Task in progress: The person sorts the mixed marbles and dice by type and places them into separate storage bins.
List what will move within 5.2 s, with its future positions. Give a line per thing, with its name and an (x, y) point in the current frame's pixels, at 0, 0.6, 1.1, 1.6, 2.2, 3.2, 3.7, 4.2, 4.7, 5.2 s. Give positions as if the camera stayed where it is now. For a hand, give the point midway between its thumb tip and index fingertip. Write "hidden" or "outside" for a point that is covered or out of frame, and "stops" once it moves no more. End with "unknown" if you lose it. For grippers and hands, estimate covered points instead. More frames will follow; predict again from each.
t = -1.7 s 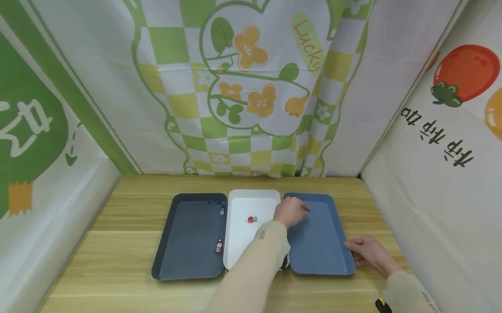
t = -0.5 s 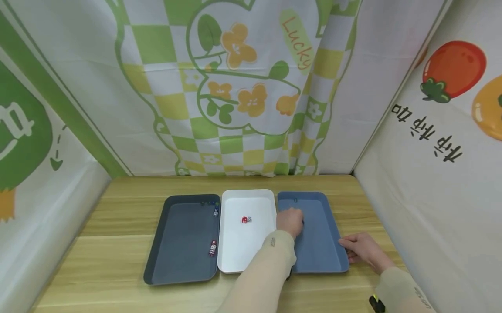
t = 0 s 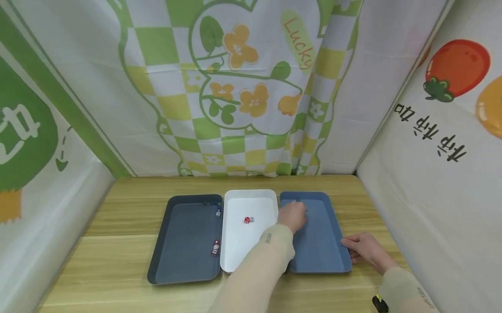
left hand: (296, 212) (274, 191) (222, 189) (202, 194) (199, 203) (211, 214) (212, 214) (212, 216) (209, 214) (216, 207)

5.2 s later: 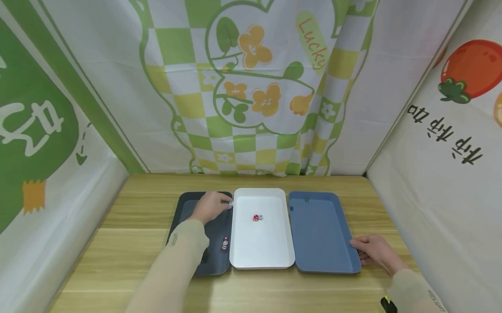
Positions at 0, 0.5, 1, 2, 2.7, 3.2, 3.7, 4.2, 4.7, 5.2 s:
white die: (231, 203) (244, 208) (250, 215) stops
red die: (226, 238) (226, 238) (226, 238) (226, 238) (226, 238) (226, 238) (226, 238) (225, 239) (223, 233) (234, 221)
left hand: (226, 204) (239, 208) (243, 212) (240, 211) (216, 216) (220, 230) (220, 237) (219, 239) (218, 233) (229, 222)

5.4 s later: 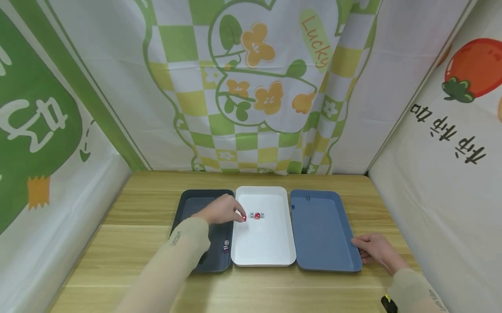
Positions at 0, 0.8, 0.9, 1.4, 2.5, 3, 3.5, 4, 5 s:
red die: (244, 217) (269, 220) (269, 221) (268, 223) (267, 225) stops
left hand: (238, 219) (262, 221) (262, 222) (262, 223) (259, 226) (259, 227) (258, 227) (258, 227) (253, 218)

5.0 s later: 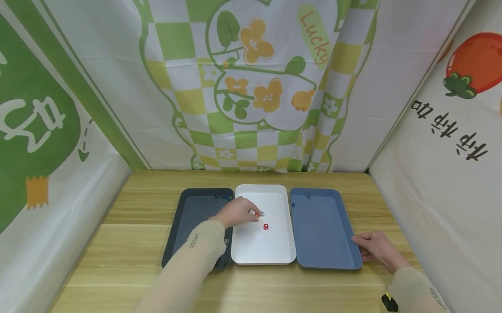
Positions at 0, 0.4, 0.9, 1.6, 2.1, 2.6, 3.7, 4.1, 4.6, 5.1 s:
left hand: (253, 217) (243, 215) (234, 215) (229, 223) (224, 227) (222, 234) (220, 241) stops

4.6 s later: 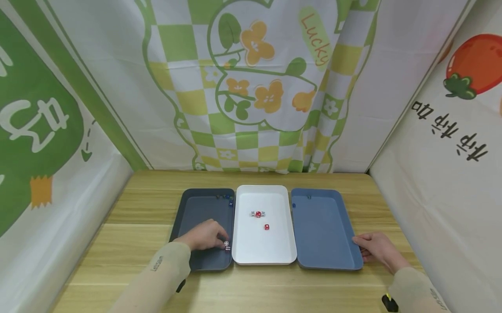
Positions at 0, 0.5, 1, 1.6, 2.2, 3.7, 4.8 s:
white die: (227, 243) (226, 242) (225, 235) (239, 222) (254, 222) (260, 227) (260, 228)
left hand: (221, 242) (220, 241) (220, 234) (233, 221) (247, 222) (254, 226) (251, 220)

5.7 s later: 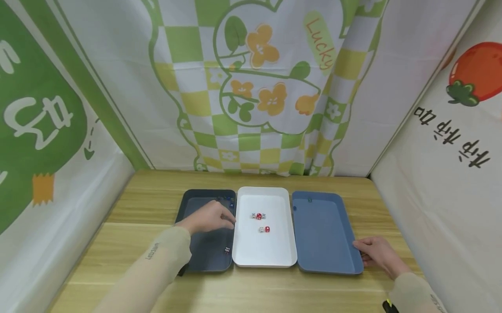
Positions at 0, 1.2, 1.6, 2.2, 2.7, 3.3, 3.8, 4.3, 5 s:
red die: (227, 250) (227, 250) (227, 250) (227, 249) (227, 247) (224, 234) (234, 224) (246, 221) (257, 223)
left hand: (228, 223) (218, 242) (219, 244) (221, 248) (221, 247) (219, 234) (229, 224) (240, 222) (249, 222)

